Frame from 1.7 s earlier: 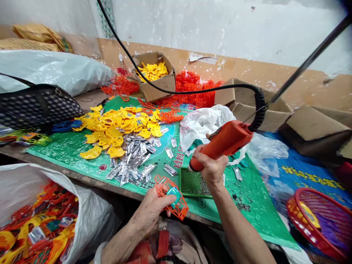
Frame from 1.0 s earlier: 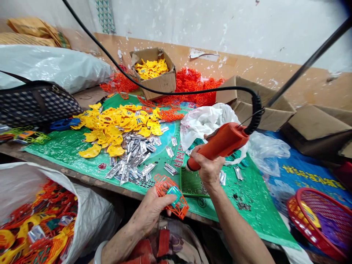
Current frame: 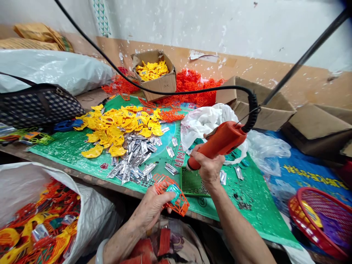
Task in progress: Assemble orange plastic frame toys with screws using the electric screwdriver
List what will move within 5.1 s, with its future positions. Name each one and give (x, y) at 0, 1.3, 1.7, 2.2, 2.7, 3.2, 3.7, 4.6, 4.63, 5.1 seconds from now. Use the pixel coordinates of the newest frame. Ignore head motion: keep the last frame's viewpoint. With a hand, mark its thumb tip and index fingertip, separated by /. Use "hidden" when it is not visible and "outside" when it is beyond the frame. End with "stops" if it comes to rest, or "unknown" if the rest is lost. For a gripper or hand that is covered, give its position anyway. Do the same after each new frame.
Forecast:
orange electric screwdriver: (217, 144) (246, 160) (240, 166) (234, 145) (224, 144) (222, 145) (221, 145) (244, 167) (243, 167) (244, 170)
left hand: (177, 192)/(177, 192) (175, 191)/(174, 186) (175, 191)/(171, 189) (176, 191)/(175, 190) (177, 189)/(174, 191) (174, 188)/(173, 190) (172, 186)/(173, 186) stops
right hand: (193, 151)/(196, 152) (198, 174)/(207, 151) (193, 180)/(204, 155) (204, 153)/(208, 153) (199, 151)/(202, 152) (197, 151)/(200, 151) (196, 151)/(200, 150) (197, 184)/(208, 155) stops

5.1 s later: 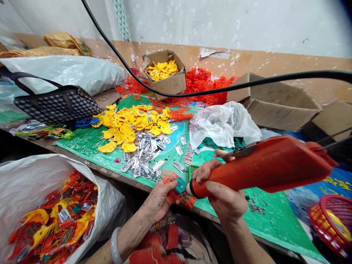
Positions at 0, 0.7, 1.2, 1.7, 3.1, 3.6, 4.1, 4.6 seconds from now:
orange electric screwdriver: (259, 167) (281, 178) (248, 148) (250, 153) (276, 102) stops
orange plastic frame with teal insert: (178, 188) (179, 189) (175, 199) (169, 216) (164, 192) (153, 195) (160, 201) (174, 187)
small silver plastic piece: (179, 167) (179, 167) (179, 167) (179, 167) (175, 163) (174, 152) (162, 199) (177, 199)
left hand: (181, 181)/(183, 181) (179, 181)/(182, 179) (177, 192)/(179, 189) (169, 212)/(172, 200) (160, 185)/(165, 179) (157, 197)/(156, 180) (168, 195)/(169, 189) (176, 203)/(185, 197)
right hand: (207, 182)/(219, 154) (205, 186)/(213, 158) (215, 152)/(222, 150) (221, 149)/(230, 146) (179, 165)/(173, 159) (174, 163)/(172, 164) (160, 202)/(167, 195) (179, 204)/(177, 198)

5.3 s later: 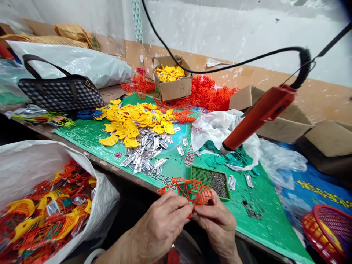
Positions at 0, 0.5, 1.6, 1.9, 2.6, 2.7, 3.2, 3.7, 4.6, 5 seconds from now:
orange electric screwdriver: (259, 117) (259, 117) (259, 117) (259, 117) (259, 117) (259, 117) (259, 117) (265, 115) (246, 155) (242, 156)
orange plastic frame with teal insert: (186, 191) (185, 192) (187, 190) (187, 191) (187, 197) (185, 202) (174, 212) (171, 207) (177, 208) (176, 208)
small silver plastic piece: hidden hidden hidden hidden (186, 212) (186, 214) (180, 202) (177, 197) (182, 196) (182, 195)
left hand: (185, 217)/(199, 213) (184, 218)/(194, 216) (176, 205)/(185, 204) (179, 206)/(187, 208) (176, 211)/(179, 220) (178, 215)/(181, 221) (183, 206)/(188, 208) (179, 199)/(183, 206) (186, 199)/(187, 206) (187, 200)/(189, 202)
right hand: (194, 218)/(198, 212) (192, 215)/(193, 209) (192, 210)/(192, 202) (190, 211)/(190, 204) (186, 214)/(183, 216) (186, 216)/(185, 221) (212, 196)/(213, 180) (269, 119)/(256, 106) (211, 163)/(215, 164) (209, 164)/(213, 164)

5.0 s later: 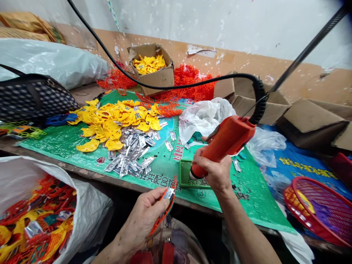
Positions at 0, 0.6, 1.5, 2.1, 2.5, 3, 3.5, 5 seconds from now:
orange electric screwdriver: (222, 146) (223, 148) hidden hidden hidden hidden hidden (235, 152)
orange plastic frame with teal insert: (165, 207) (166, 207) (164, 209) (163, 210) (164, 211) (165, 212) (166, 208) (170, 196)
small silver plastic piece: (168, 194) (170, 194) (170, 194) (169, 195) (169, 196) (170, 198) (171, 194) (165, 188)
left hand: (175, 197)/(179, 198) (176, 198)/(177, 195) (177, 200)/(179, 193) (177, 202)/(178, 195) (177, 202)/(179, 195) (179, 204)/(181, 198) (180, 201)/(182, 194) (170, 184)/(166, 186)
right hand: (194, 158)/(198, 157) (194, 158)/(198, 158) (200, 173)/(217, 144) (192, 175)/(209, 142) (190, 180)/(207, 143) (188, 182)/(204, 149) (197, 181)/(214, 147) (199, 161)/(203, 161)

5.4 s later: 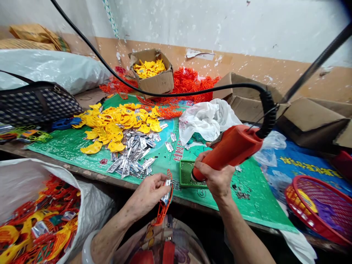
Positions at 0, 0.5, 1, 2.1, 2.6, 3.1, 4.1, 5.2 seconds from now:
orange electric screwdriver: (228, 152) (239, 145) hidden hidden hidden (216, 108) (199, 81) (199, 81)
orange plastic frame with teal insert: (165, 198) (163, 196) (162, 198) (159, 201) (160, 201) (161, 197) (138, 186) (139, 193)
small silver plastic piece: (166, 191) (164, 191) (163, 193) (161, 195) (163, 195) (153, 199) hidden hidden
small silver plastic piece: hidden hidden hidden hidden hidden hidden (141, 170) (147, 174)
left hand: (172, 186)/(172, 185) (170, 180)/(167, 185) (170, 183)/(168, 186) (170, 183)/(168, 187) (168, 184)/(165, 189) (157, 201)/(162, 179) (133, 196)/(137, 179) (132, 203)/(134, 186)
right hand: (196, 162)/(201, 162) (205, 156)/(210, 152) (181, 173)/(194, 140) (164, 180)/(169, 176) (176, 172)/(189, 142) (197, 145)/(236, 122) (144, 174)/(146, 172) (150, 177)/(150, 175)

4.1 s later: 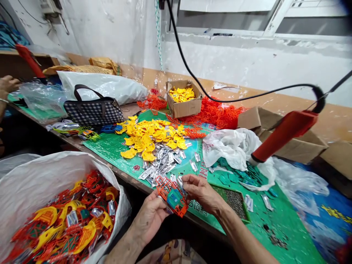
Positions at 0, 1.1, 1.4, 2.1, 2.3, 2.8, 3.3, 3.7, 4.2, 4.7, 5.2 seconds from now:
orange plastic frame with teal insert: (173, 197) (173, 204) (171, 201) (166, 200) (164, 200) (165, 201) (168, 195) (180, 191) (186, 195) (187, 193) (183, 193)
small silver plastic piece: (181, 182) (183, 187) (185, 184) (187, 187) (187, 187) (187, 187) (187, 187) hidden hidden hidden hidden
small silver plastic piece: hidden hidden hidden hidden hidden (172, 172) (183, 173) (197, 182) (207, 186) (204, 204) (198, 200)
left hand: (169, 205)/(171, 190) (166, 212)/(169, 196) (164, 210)/(166, 194) (159, 209)/(162, 193) (158, 208)/(159, 193) (161, 208)/(161, 192) (164, 201)/(163, 189) (178, 196)/(175, 186) (185, 201)/(181, 190) (191, 202)/(191, 190) (185, 202)/(186, 191)
right hand: (183, 186)/(181, 185) (184, 191)/(181, 189) (188, 187)/(184, 187) (174, 170)/(169, 162) (175, 170)/(172, 167) (174, 174)/(175, 170) (184, 172)/(187, 172) (202, 186)/(200, 174) (212, 185)/(212, 180) (207, 200)/(202, 191) (200, 195)/(199, 188)

